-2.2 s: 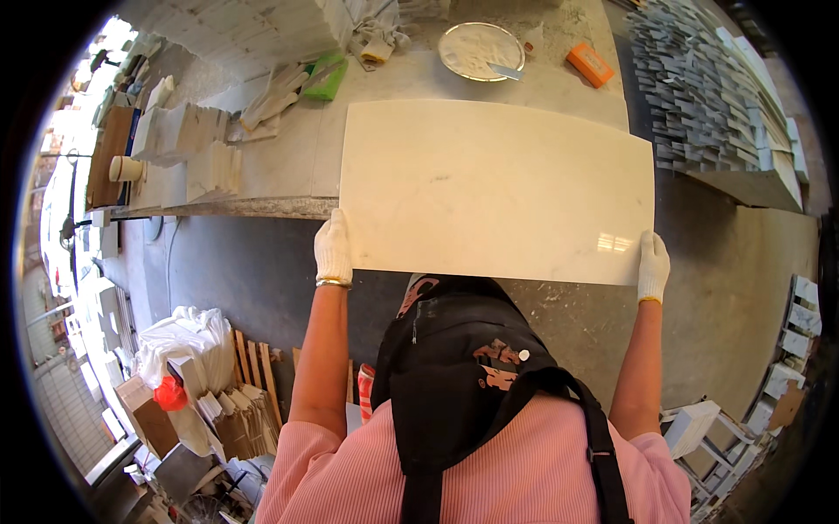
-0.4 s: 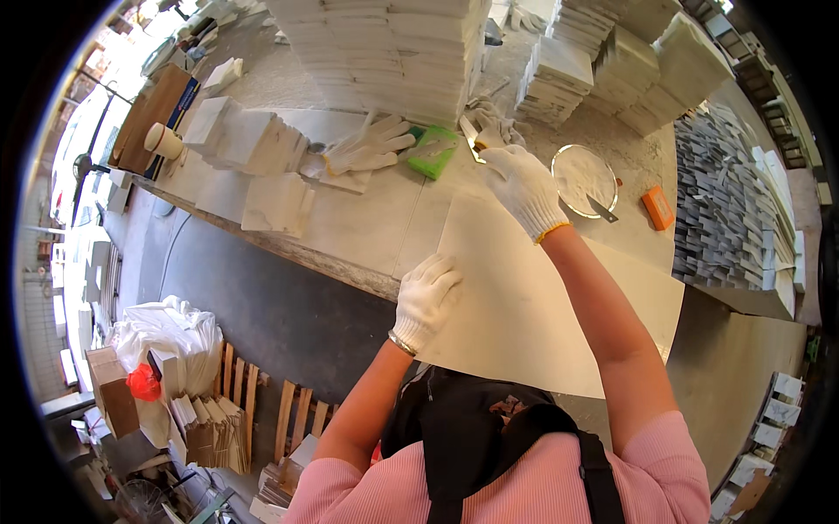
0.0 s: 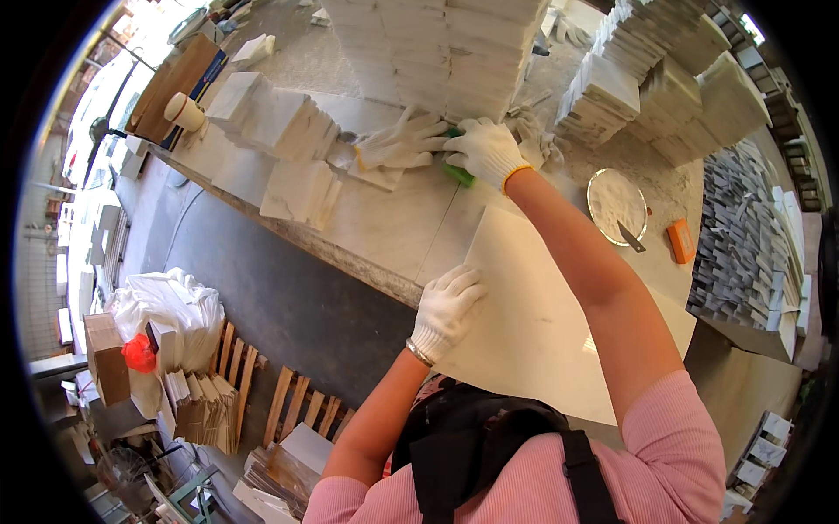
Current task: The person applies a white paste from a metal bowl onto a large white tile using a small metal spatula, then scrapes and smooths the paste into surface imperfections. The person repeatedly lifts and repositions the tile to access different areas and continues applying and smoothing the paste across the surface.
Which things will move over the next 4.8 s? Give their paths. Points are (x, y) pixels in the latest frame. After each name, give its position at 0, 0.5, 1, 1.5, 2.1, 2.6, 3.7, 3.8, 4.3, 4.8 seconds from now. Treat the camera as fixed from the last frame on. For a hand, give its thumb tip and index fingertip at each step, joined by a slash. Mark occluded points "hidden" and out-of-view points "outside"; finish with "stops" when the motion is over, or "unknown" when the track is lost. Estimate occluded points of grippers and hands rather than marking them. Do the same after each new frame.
large white marble tile: (551, 321) (564, 325) (568, 332) (567, 330) (568, 329) (568, 327) (569, 327) (567, 326) stops
small metal spatula blade: (475, 154) (484, 157) (655, 215) (631, 204) (626, 201) (644, 242) (604, 340) (605, 340) (607, 340) (599, 346)
left hand: (477, 303)/(482, 291) (476, 300)/(481, 290) (470, 299)/(478, 289) (468, 299)/(476, 290) (468, 298)/(476, 289) (470, 296)/(479, 286) (435, 303)/(437, 326) (430, 303)/(437, 324) (426, 303)/(434, 319) (423, 302)/(433, 318)
right hand: (454, 157)/(451, 146) (495, 166)/(493, 159) (662, 232)/(656, 222) (640, 215)/(637, 204) (635, 209)/(629, 202) (656, 251)/(648, 241) (613, 351)/(609, 340) (614, 351)/(609, 341) (617, 353)/(612, 342) (609, 357)/(605, 346)

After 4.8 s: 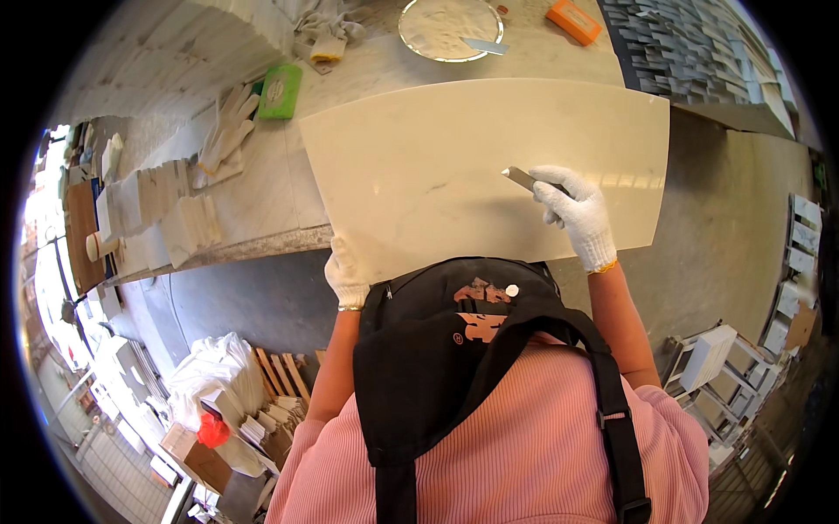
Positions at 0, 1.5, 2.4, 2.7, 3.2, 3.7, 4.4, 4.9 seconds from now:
small metal spatula blade: (523, 179) (490, 169) (476, 175) (476, 182) (476, 180) (472, 177) (457, 201) (378, 243)
left hand: (333, 237)/(361, 242) (333, 235)/(360, 247) (337, 234)/(359, 245) (337, 234)/(359, 243) (337, 235)/(359, 244) (336, 235)/(360, 246) (354, 232)/(371, 236) (338, 216)/(373, 226)
right hand: (541, 186)/(534, 175) (505, 185)/(500, 166) (496, 186)/(482, 172) (501, 196)/(487, 180) (496, 195)/(484, 175) (493, 194)/(479, 176) (473, 223)/(464, 187) (539, 83)/(547, 67)

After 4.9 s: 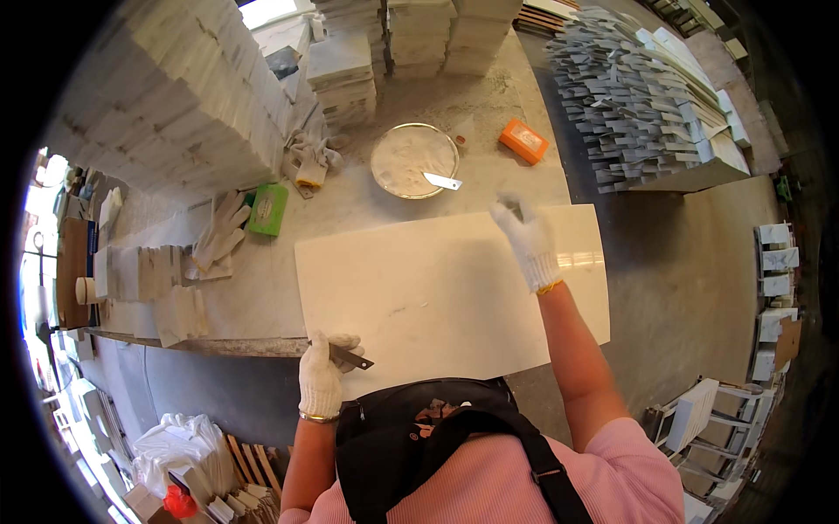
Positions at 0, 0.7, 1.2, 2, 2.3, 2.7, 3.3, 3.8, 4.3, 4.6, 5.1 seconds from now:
large white marble tile: (455, 299) (440, 296) stops
small metal spatula blade: (349, 356) (339, 379) stops
small translucent glue bottle: (480, 132) (490, 166) (468, 302) (442, 306) (441, 306) (440, 305) (438, 305) (448, 300) (509, 192) (489, 141) (480, 133)
left hand: (314, 330)/(344, 341) (302, 352)/(336, 359) (310, 344)/(342, 354) (311, 342)/(344, 355) (311, 342)/(344, 354) (312, 342)/(343, 354) (312, 342)/(345, 354) (313, 342)/(343, 355) stops
right hand: (488, 213)/(496, 194) (492, 153)/(491, 148) (468, 312)/(469, 289) (453, 313)/(458, 292) (453, 313)/(458, 291) (452, 312)/(457, 292) (451, 311)/(454, 290) (459, 307)/(459, 287) (507, 199)/(508, 184) (487, 146)/(496, 139) (495, 150)/(499, 137)

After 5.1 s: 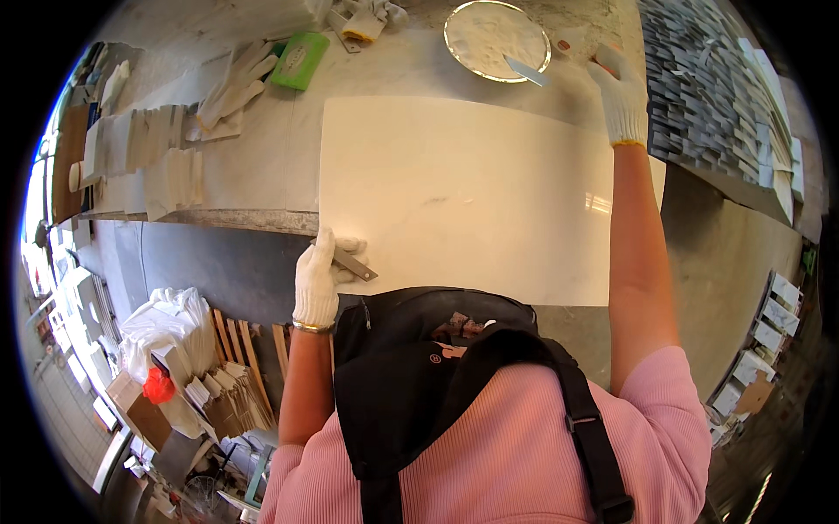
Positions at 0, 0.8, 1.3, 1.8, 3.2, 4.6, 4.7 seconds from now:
small metal spatula blade: (351, 263) (406, 262) (561, 84) (522, 44) (506, 41) (464, 219) (464, 219)
left hand: (320, 229)/(351, 245) (329, 234)/(376, 211) (374, 216)/(363, 185) (376, 219)/(363, 187) (377, 219)/(365, 187) (378, 207)/(368, 177) (378, 207)/(368, 176)
right hand: (586, 63)/(591, 53) (430, 270)/(425, 259) (568, 104)/(568, 92) (537, 53)/(537, 50) (521, 45)/(516, 43) (480, 231)/(479, 219) (479, 230)/(478, 218)

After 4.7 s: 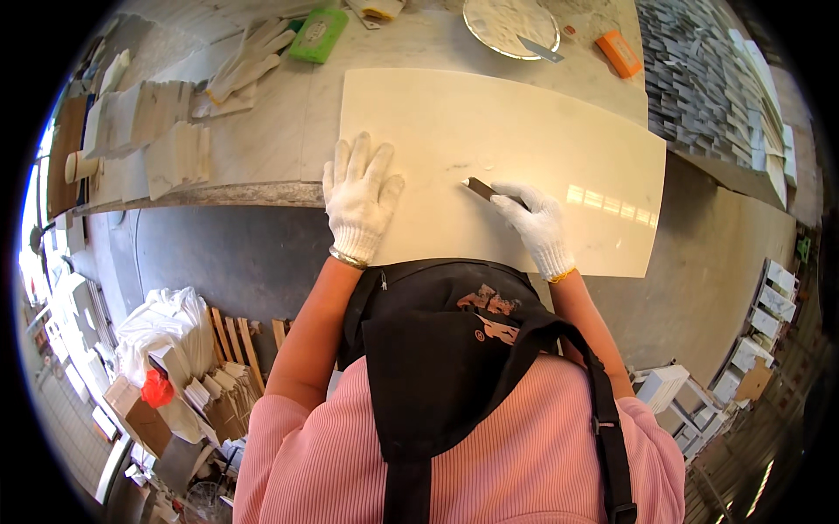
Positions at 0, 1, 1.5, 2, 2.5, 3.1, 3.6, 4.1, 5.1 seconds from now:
small metal spatula blade: (482, 190) (466, 188) (475, 192) (445, 201) (377, 216) (381, 209) stops
small translucent glue bottle: (586, 28) (586, 28) (586, 28) (586, 28) (586, 28) (587, 108) (510, 197) (492, 194) (479, 194)
left hand: (396, 179)/(387, 148) (396, 179)/(387, 148) (396, 179)/(386, 148) (437, 185)/(450, 193) (357, 185)/(382, 200) (361, 180)/(389, 192) (361, 175)/(391, 189) stops
right hand: (498, 200)/(496, 190) (483, 206)/(478, 184) (494, 208)/(487, 190) (463, 218)/(464, 170) (588, 42)/(607, 33) (582, 112)/(581, 98) (507, 214)/(510, 186) (497, 211)/(502, 185) (491, 206)/(494, 188)

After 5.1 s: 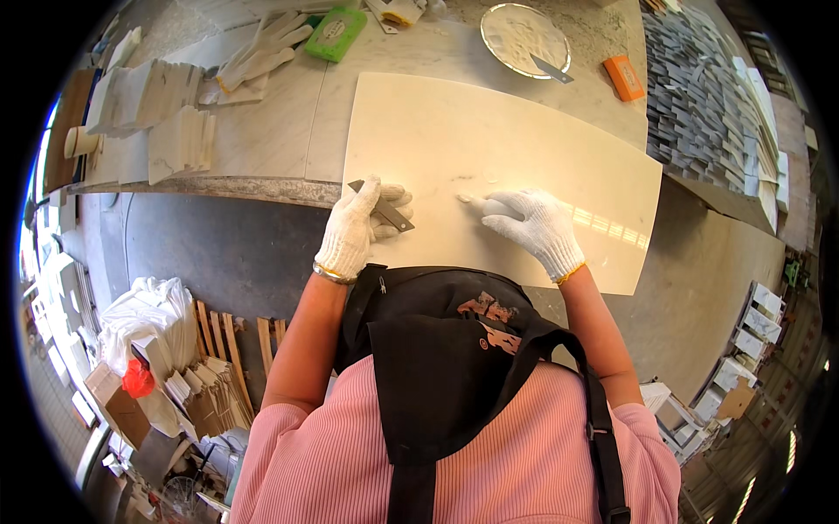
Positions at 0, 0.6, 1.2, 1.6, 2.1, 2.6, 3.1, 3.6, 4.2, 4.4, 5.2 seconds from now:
small metal spatula blade: (385, 210) (385, 209) (379, 214) (378, 215) (418, 205) (486, 212) (523, 131) (514, 127) (491, 124) (468, 149) (498, 158)
small translucent glue bottle: (482, 206) (494, 206) (614, 90) (587, 52) (595, 47) stops
left hand: (370, 176)/(397, 191) (372, 177)/(396, 192) (365, 181)/(388, 197) (364, 185)/(385, 200) (407, 178)/(424, 179) (427, 183)/(435, 169) (392, 180)/(390, 158) (396, 184)/(394, 161) (395, 185)/(395, 162) (395, 185)/(396, 162) (394, 167)/(392, 138)
right hand: (491, 218)/(495, 202) (499, 219)/(500, 198) (595, 102)/(600, 92) (574, 57)/(584, 55) (528, 181)/(521, 168) (496, 222)/(486, 228) (530, 130)/(511, 142) (522, 126)/(501, 131) (497, 118)/(482, 134) (489, 143)/(478, 156) (506, 177)/(506, 155)

